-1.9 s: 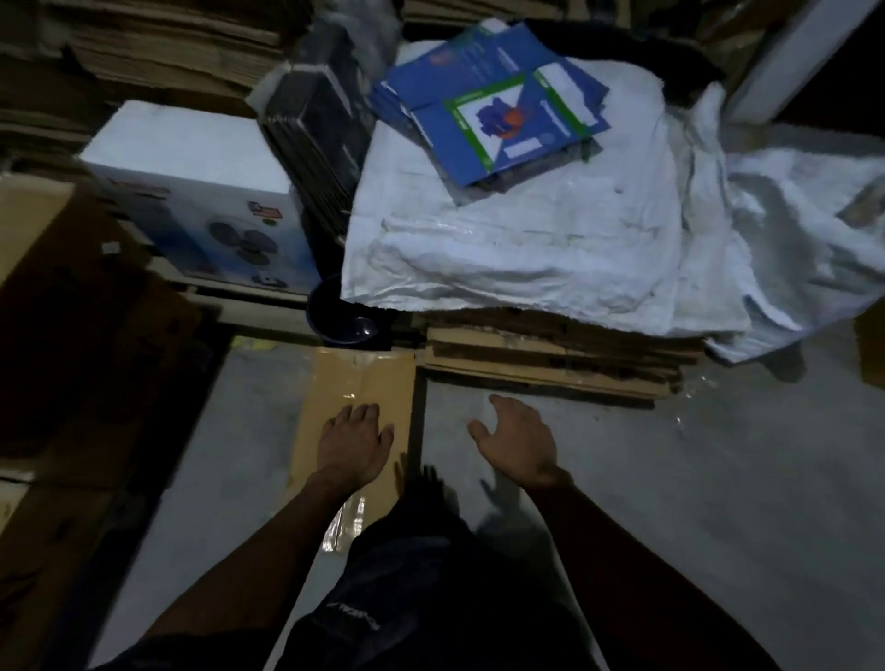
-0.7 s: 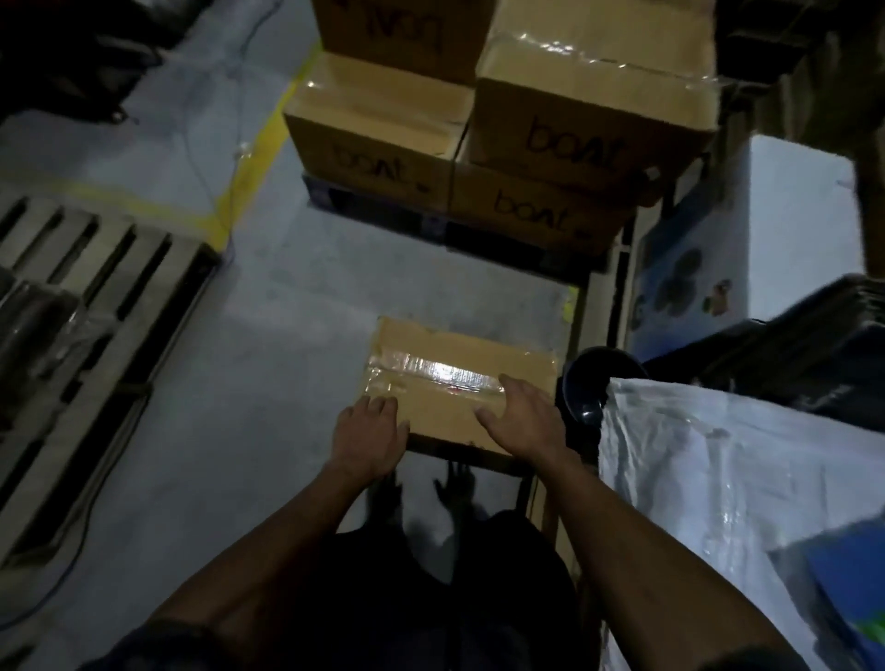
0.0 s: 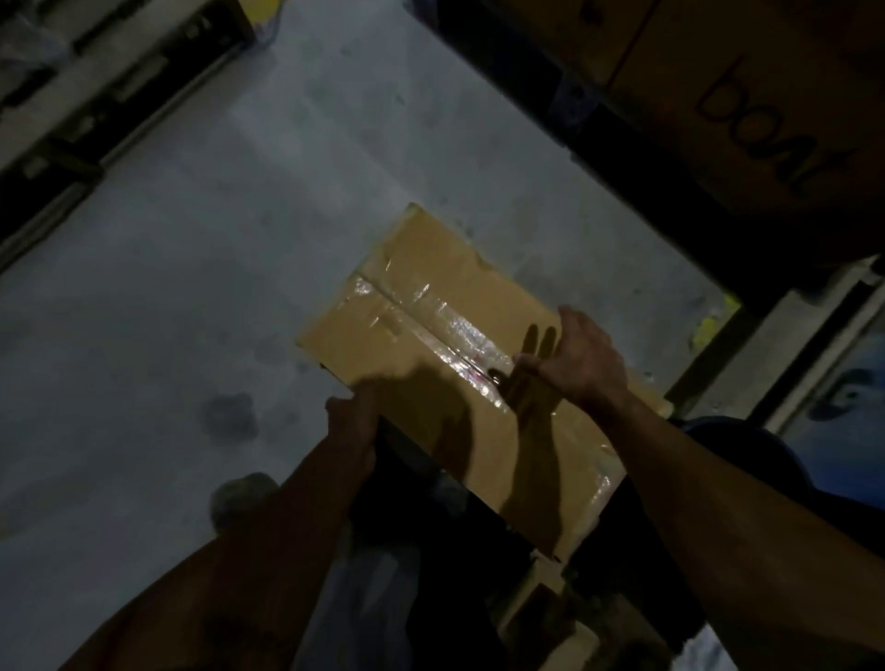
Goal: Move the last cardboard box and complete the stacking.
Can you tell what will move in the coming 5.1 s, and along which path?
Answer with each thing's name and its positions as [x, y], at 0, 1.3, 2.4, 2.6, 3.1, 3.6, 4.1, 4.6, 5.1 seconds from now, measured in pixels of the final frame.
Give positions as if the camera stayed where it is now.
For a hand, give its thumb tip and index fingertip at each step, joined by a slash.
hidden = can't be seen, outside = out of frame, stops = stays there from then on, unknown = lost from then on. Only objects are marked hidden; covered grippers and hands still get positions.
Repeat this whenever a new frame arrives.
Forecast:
taped brown cardboard box with small red label: [477, 380] [369, 295] [332, 300] [291, 283] hidden hidden hidden hidden hidden
left hand: [390, 368]/[354, 397] [317, 278]/[287, 256] [246, 298]/[199, 251] [134, 263]/[98, 203] unknown
right hand: [513, 352]/[566, 303] [416, 313]/[458, 312] [374, 314]/[439, 286] [345, 290]/[444, 253] unknown

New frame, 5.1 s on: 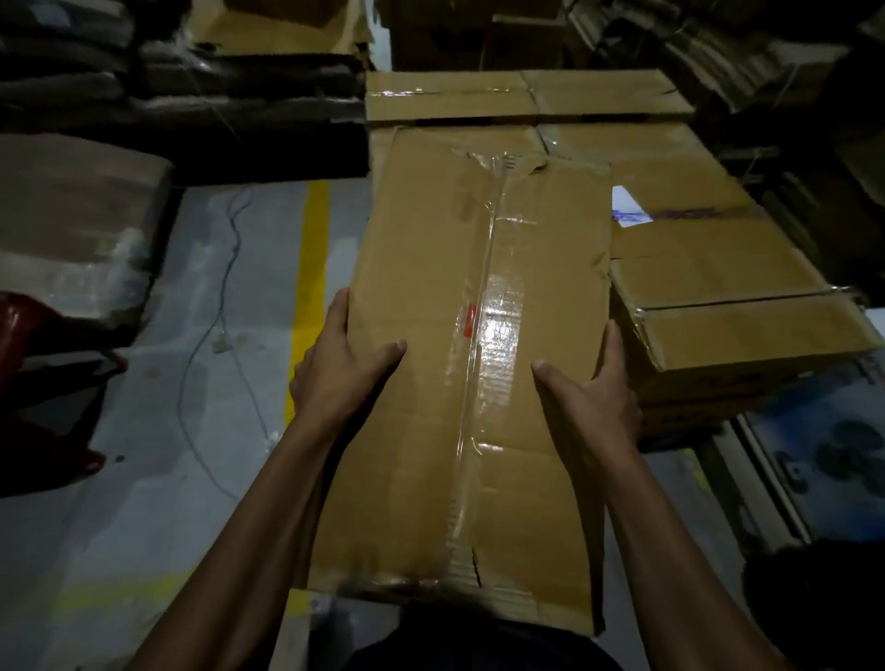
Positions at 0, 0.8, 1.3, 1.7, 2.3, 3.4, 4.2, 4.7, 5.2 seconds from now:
taped brown cardboard box with small red label: [473, 367] [531, 290] [487, 319] [468, 341] [432, 362] [472, 356] [491, 348] [485, 342] [497, 340]
left hand: [404, 337]/[351, 287] [484, 195]/[466, 159] [456, 205]/[462, 179] [447, 237]/[458, 216] [433, 281]/[445, 269] [471, 292]/[483, 267] [406, 293]/[433, 273] [361, 295]/[400, 275] [375, 277]/[404, 274]
right hand: [540, 357]/[617, 318] [575, 245]/[655, 247] [497, 266]/[555, 292] [476, 311]/[513, 353] [446, 346]/[473, 393] [491, 342]/[518, 385] [397, 346]/[440, 381] [367, 367]/[415, 372] [382, 370]/[426, 373]

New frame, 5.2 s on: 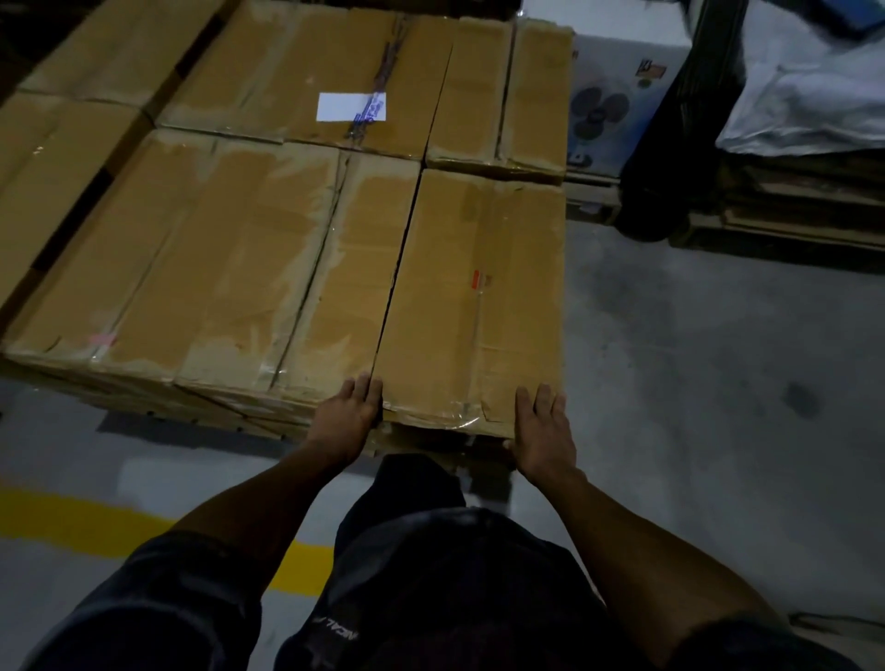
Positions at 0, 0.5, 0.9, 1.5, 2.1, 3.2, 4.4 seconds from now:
left hand: [364, 411]/[376, 368] [345, 432]/[359, 389] [394, 413]/[382, 391] [523, 340]/[504, 336] [629, 281]/[600, 277] [509, 145]/[494, 168] [503, 147]/[496, 182]
right hand: [505, 437]/[527, 384] [504, 434]/[525, 378] [506, 422]/[523, 382] [617, 347]/[620, 330] [727, 271]/[714, 257] [538, 29]/[530, 15] [499, 50]/[500, 25]

